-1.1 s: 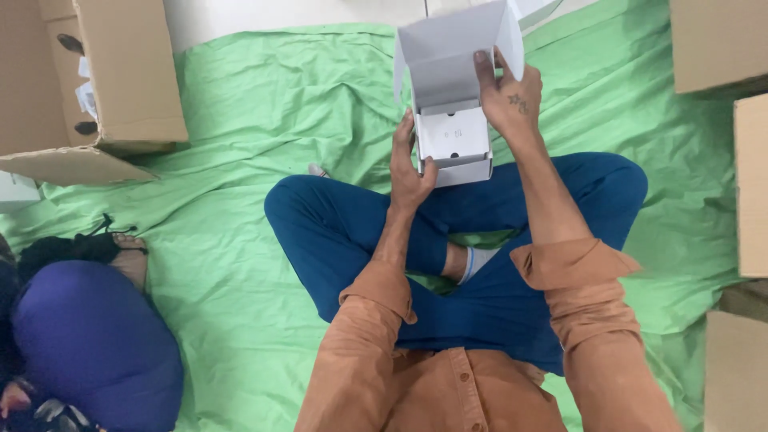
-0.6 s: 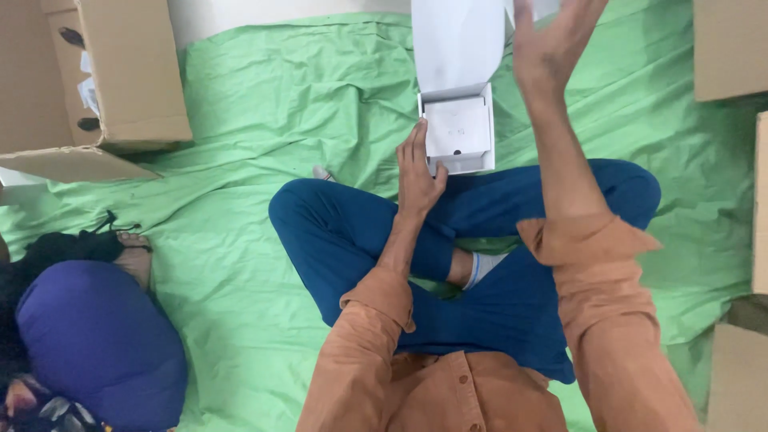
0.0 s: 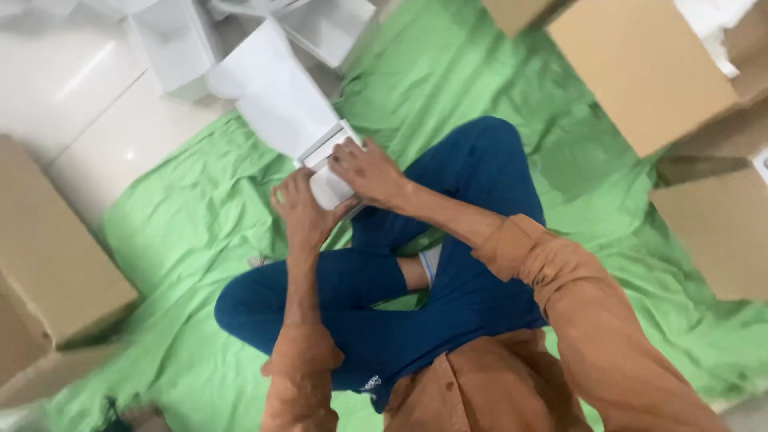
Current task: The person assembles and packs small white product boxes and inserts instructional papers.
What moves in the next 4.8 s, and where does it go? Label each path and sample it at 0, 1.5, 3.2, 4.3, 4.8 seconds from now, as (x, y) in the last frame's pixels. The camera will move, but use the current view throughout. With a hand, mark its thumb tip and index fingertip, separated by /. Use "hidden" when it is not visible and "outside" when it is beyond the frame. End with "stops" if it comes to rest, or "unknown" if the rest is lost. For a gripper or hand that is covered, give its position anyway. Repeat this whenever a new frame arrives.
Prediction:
small white product box with hinged lid: (322, 158) (363, 147) (372, 156) (342, 143) (345, 142)
left hand: (354, 202)/(313, 174) (346, 177)/(340, 165) (380, 129)/(375, 124) (345, 158)/(343, 151) (340, 160)/(333, 141)
right hand: (350, 184)/(333, 163) (411, 166)/(408, 133) (436, 25)/(432, 10) (351, 181)/(339, 154) (362, 190)/(357, 161)

